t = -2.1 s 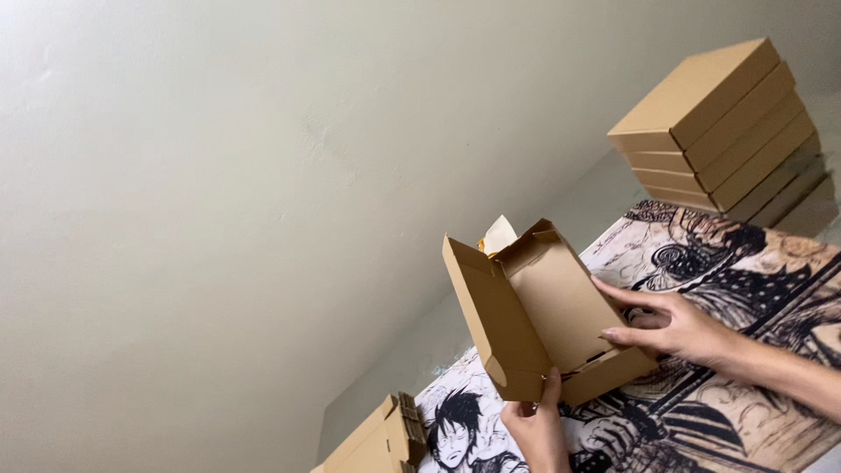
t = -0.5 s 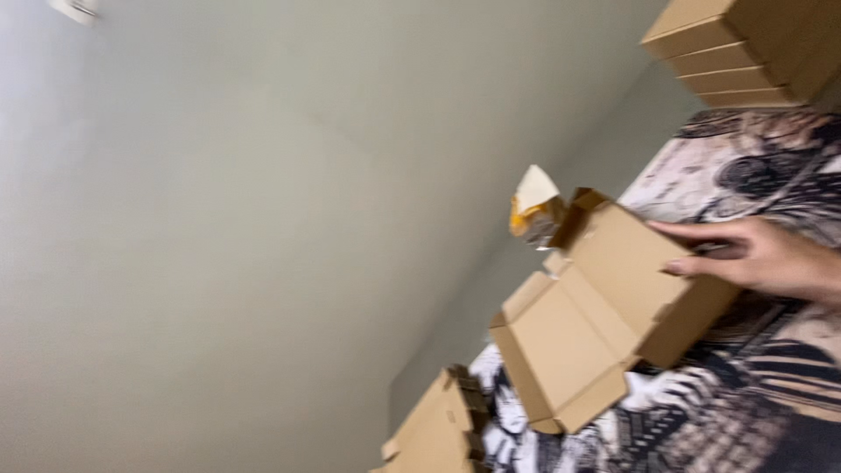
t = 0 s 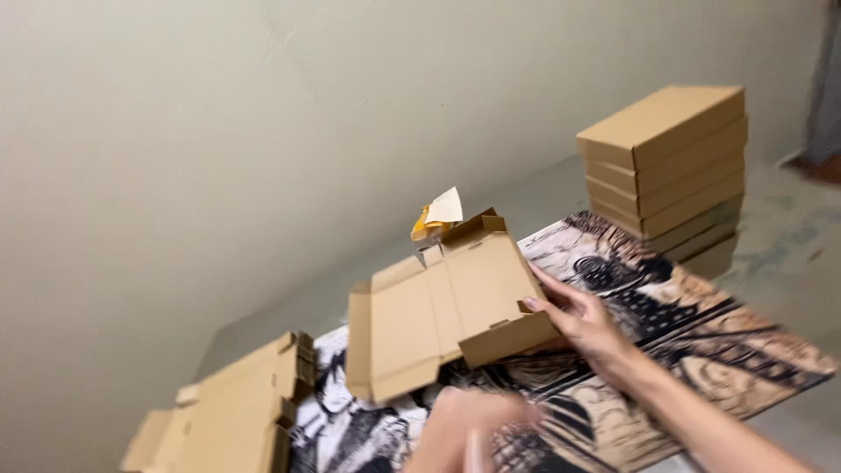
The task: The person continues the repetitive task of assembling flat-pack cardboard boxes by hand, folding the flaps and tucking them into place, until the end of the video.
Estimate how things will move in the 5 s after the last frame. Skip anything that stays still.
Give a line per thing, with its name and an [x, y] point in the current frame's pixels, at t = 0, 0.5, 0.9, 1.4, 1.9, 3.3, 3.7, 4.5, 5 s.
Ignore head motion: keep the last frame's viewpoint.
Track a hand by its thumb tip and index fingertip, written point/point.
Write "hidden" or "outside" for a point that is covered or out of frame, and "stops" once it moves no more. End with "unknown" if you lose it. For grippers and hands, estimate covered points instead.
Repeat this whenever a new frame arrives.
brown cardboard mailer box: [447, 305] [454, 288] [463, 289] [486, 300] [485, 301] [513, 259] [503, 260] [479, 288] [481, 267]
left hand: [480, 442]/[542, 430] [457, 334]/[490, 372] [488, 337]/[475, 338] [484, 350]/[485, 349] [477, 337]/[489, 345] [504, 358]/[474, 301] [502, 321]/[471, 297] [503, 335]/[501, 351] [495, 326]/[488, 327]
right hand: [526, 309]/[529, 270] [559, 329]/[564, 289] [550, 331]/[552, 287] [547, 323]/[541, 293] [541, 353]/[540, 293] [546, 319]/[540, 311] [526, 315]/[542, 281] [508, 362]/[517, 315] [503, 352]/[521, 324]

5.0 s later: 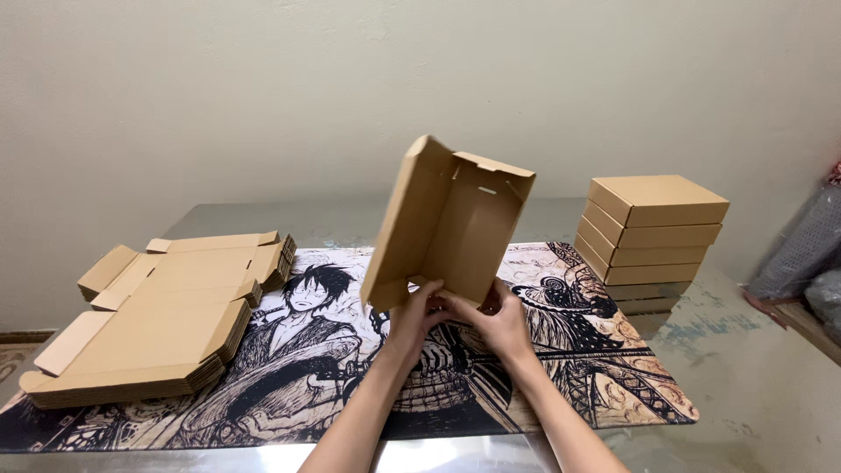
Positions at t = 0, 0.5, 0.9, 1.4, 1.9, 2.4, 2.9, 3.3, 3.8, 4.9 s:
brown cardboard mailer box: [449, 226] [466, 225] [454, 227] [431, 237] [443, 242] [449, 241] [477, 241] [480, 241] [461, 246] [446, 285]
left hand: [445, 282]/[437, 284] [438, 284]/[423, 266] [436, 274]/[416, 269] [434, 288]/[424, 290] [435, 286]/[430, 290] [439, 284]/[425, 287] [437, 279]/[435, 278] [425, 276]/[427, 276] [405, 277]/[406, 284] [401, 262]/[410, 265]
right hand: [445, 306]/[467, 288] [456, 287]/[465, 279] [467, 296]/[467, 287] [445, 319]/[451, 307] [442, 329]/[449, 312] [447, 324]/[454, 305] [454, 314]/[463, 304] [455, 308]/[465, 298] [442, 319]/[457, 293] [520, 296]/[485, 301]

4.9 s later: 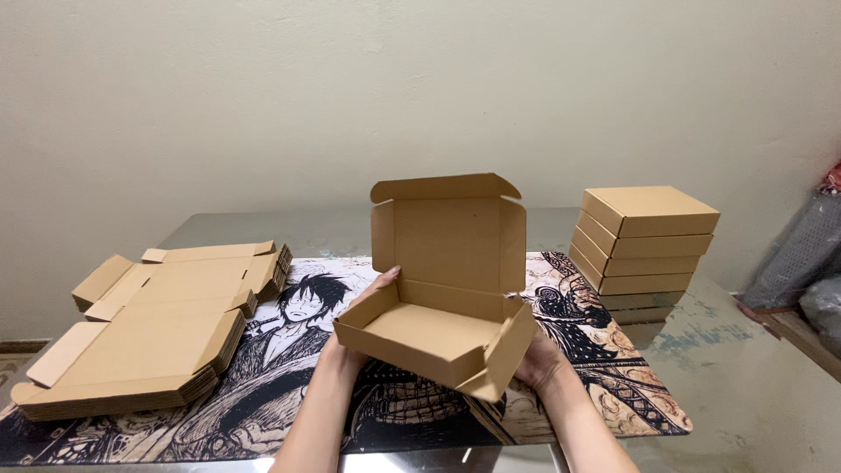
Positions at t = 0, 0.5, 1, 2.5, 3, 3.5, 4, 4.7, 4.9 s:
brown cardboard mailer box: [440, 296] [440, 312] [438, 313] [496, 259] [483, 259] [502, 252] [477, 257] [494, 250] [495, 260]
left hand: [396, 273]/[405, 276] [404, 271]/[402, 294] [389, 269]/[390, 284] [454, 304]/[438, 289] [448, 305]/[456, 286] [453, 321]/[461, 296] [466, 310]/[458, 295] [483, 358]/[469, 323] [483, 358]/[473, 332]
right hand: [514, 308]/[479, 312] [503, 327]/[480, 316] [489, 349]/[477, 309] [511, 283]/[521, 281] [517, 286]/[515, 283] [534, 278]/[515, 284] [512, 286]/[517, 270] [487, 300]/[495, 311] [472, 306]/[485, 322]

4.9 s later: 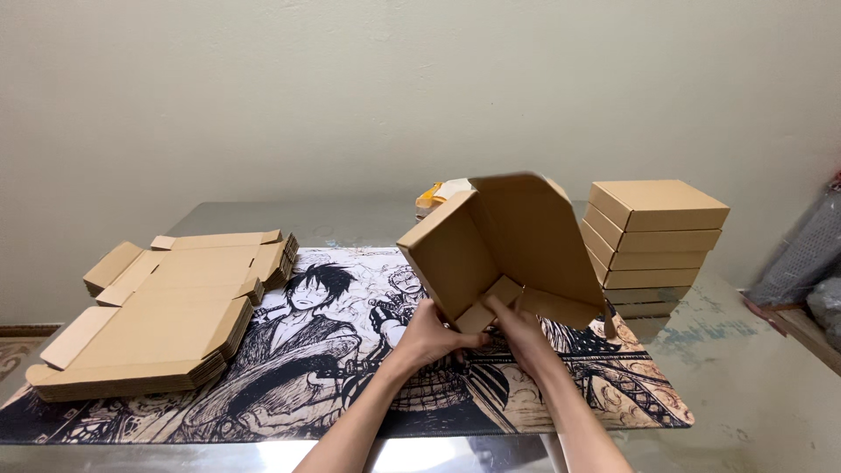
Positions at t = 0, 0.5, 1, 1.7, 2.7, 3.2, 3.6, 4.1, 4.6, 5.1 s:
brown cardboard mailer box: [499, 252] [500, 275] [510, 275] [516, 275] [466, 245] [530, 270] [503, 256] [484, 250] [465, 235] [472, 245]
left hand: [486, 349]/[476, 323] [486, 344]/[477, 322] [482, 344]/[478, 324] [481, 341]/[478, 323] [477, 330]/[480, 314] [491, 343]/[483, 331] [481, 342]/[480, 336] [483, 335]/[485, 336] [485, 301]/[477, 299] [415, 262]/[408, 250]
right hand: [476, 298]/[488, 314] [458, 295]/[485, 304] [463, 276]/[482, 289] [469, 286]/[487, 304] [490, 278]/[496, 267] [489, 265]/[500, 282] [460, 293]/[492, 303] [479, 287]/[492, 279] [497, 281]/[505, 270] [516, 273]/[509, 284]

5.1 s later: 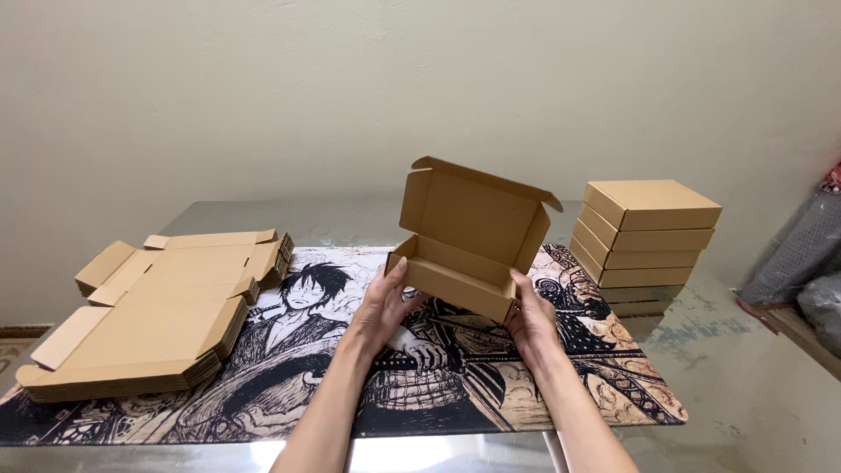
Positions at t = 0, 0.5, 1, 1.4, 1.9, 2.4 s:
brown cardboard mailer box: [468, 244] [466, 239] [470, 259] [463, 276] [455, 291] [456, 288]
left hand: [411, 261]/[404, 250] [420, 275]/[406, 252] [426, 266]/[426, 279] [414, 260]/[403, 268] [434, 266]/[408, 261] [422, 263]/[393, 241]
right hand: [511, 273]/[505, 284] [529, 273]/[517, 270] [533, 280]/[522, 271] [526, 282]/[512, 285] [534, 275]/[519, 265] [552, 270]/[528, 262]

